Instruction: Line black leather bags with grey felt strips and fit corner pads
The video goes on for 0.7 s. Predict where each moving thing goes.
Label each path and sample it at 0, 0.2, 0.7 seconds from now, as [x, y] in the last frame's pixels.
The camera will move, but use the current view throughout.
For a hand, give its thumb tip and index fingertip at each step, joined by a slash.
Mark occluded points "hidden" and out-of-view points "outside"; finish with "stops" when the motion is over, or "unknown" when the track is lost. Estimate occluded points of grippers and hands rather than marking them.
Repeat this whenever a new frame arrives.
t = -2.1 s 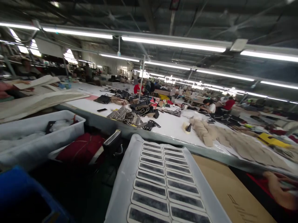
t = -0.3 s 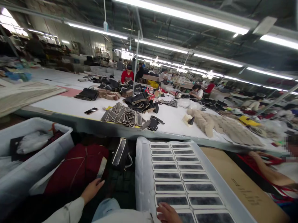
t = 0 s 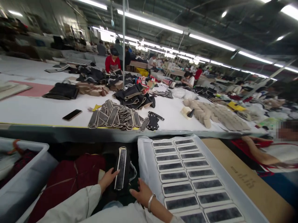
black bag with cream-edged base strip: [122, 168] [121, 169] [122, 162]
left hand: [118, 168]/[114, 167] [117, 163]/[114, 164] [120, 157]/[118, 157]
right hand: [132, 190]/[135, 180] [117, 174]/[130, 164] [113, 171]/[128, 160]

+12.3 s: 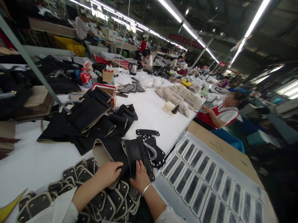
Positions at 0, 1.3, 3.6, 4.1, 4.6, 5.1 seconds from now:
black leather bag shells with wrapped handles: [125, 158] [136, 165] [102, 158] stops
black leather bag shell with beige lining: [58, 128] [58, 128] [55, 114] [42, 123] [18, 140] [18, 140]
black leather bag shell with gold clasp: [93, 138] [93, 138] [93, 138] [93, 138] [93, 138] [84, 127]
left hand: [120, 168]/[123, 164] [136, 145]/[142, 141] [82, 118]/[86, 113] unknown
right hand: [131, 182]/[137, 161] [151, 165]/[149, 165] [140, 146]/[140, 141] [115, 124]/[117, 124] [105, 124]/[107, 126] [94, 113]/[94, 115]

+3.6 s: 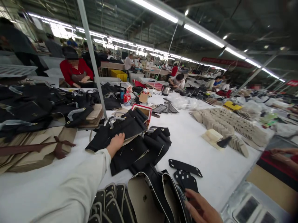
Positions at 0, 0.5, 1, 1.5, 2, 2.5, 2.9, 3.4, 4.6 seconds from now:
black leather bag shell with beige lining: [106, 138] [98, 151] [82, 175] [82, 175] [82, 175] [82, 175] [82, 175] [82, 175] hidden
black leather bag shell with gold clasp: [130, 155] [130, 155] [130, 155] [121, 151] [126, 161] [96, 179] outside outside outside
right hand: [188, 204]/[185, 192] [154, 156]/[154, 156] [139, 149]/[140, 151] [132, 137]/[133, 139] [147, 152]/[146, 156] [109, 165]/[109, 173] outside outside outside

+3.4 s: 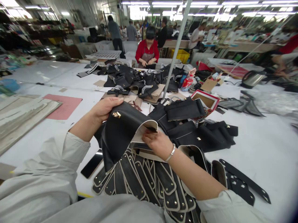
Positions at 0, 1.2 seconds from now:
black leather bag shell with gold clasp: [125, 130] [129, 138]
right hand: [145, 141]/[143, 142] [141, 149]/[140, 147]

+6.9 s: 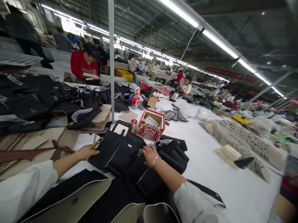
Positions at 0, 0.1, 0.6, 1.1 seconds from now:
black leather bag shell with flap and strap: [147, 177] [143, 173] [149, 168] outside
yellow thread snips: [96, 145] [98, 145] [104, 148] [98, 133]
left hand: [97, 153]/[94, 153] [101, 150]/[99, 151] [106, 158]/[105, 155] [109, 146]/[110, 137]
right hand: [144, 164]/[141, 151] [140, 165]/[139, 151] [146, 156]/[146, 153] [247, 187]/[233, 181]

